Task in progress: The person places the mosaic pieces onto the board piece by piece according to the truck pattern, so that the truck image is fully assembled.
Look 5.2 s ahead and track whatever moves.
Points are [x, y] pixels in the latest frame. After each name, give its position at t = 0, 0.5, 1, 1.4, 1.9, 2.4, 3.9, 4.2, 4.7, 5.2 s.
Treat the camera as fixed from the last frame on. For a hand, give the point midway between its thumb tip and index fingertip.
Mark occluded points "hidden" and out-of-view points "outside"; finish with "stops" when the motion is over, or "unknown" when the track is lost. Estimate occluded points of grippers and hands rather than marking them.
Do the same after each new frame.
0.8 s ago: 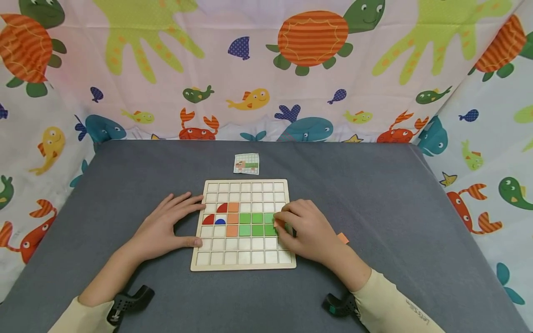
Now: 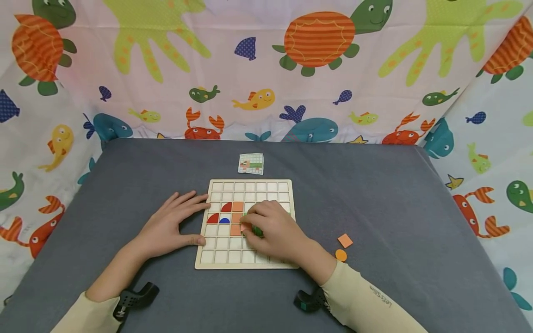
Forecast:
orange square tile: [244, 227] [226, 229] stops
right hand: [245, 227] [227, 229] [222, 230] [223, 230] [229, 230] [248, 230] [320, 231] [333, 233] [339, 236] [334, 236]

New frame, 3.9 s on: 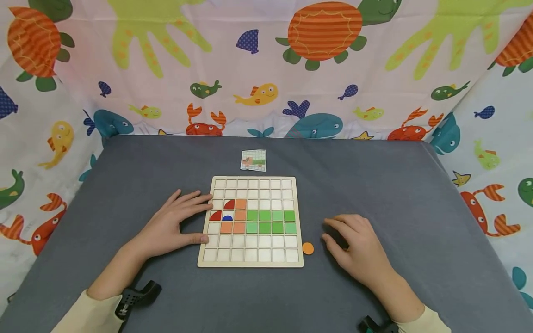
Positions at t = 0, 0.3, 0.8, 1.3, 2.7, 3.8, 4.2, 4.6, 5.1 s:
orange square tile: [350, 239] [350, 239] [349, 239] [345, 239] [276, 222] [238, 224] [226, 223] [218, 222] [214, 226]
right hand: [324, 230] [337, 231] [343, 234] [339, 234] [274, 223] [238, 225] [226, 226] [218, 225] [213, 224]

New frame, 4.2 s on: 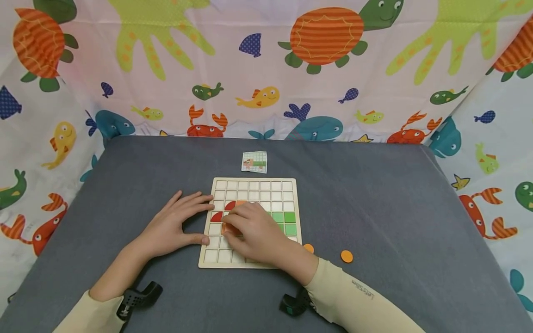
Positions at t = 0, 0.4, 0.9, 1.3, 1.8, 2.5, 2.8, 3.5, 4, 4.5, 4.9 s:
orange square tile: [227, 225] [219, 224] [215, 227] stops
right hand: [227, 227] [219, 226] [214, 225] [213, 225] [215, 225] [221, 232] [237, 237] [275, 237] [297, 236] [311, 243] [309, 245]

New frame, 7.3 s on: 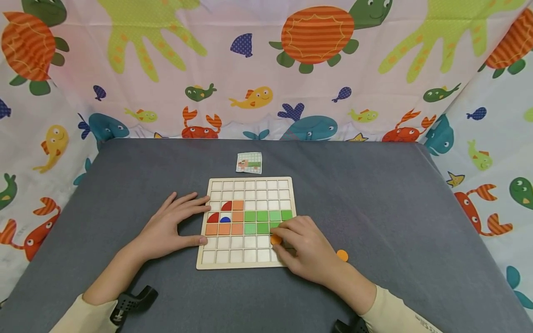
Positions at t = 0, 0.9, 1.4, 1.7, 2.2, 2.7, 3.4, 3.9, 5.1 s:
orange round tile: [342, 255] [342, 255] [342, 255] [342, 255] [343, 255] [339, 253] [309, 249] [285, 246] [225, 242]
right hand: [274, 239] [282, 240] [313, 240] [329, 244] [337, 250] [335, 249] [305, 246] [282, 245] [223, 240]

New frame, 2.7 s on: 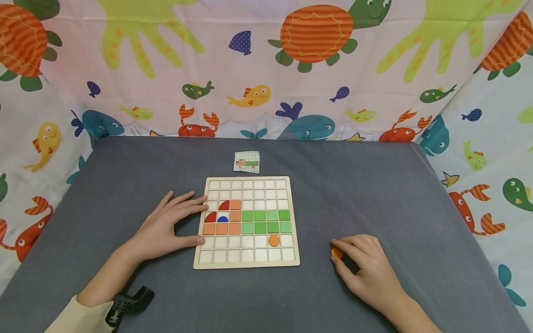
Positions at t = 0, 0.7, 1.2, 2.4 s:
orange round tile: [336, 253] [307, 249] [283, 245] [222, 242]
right hand: [332, 248] [303, 245] [280, 245] [220, 239]

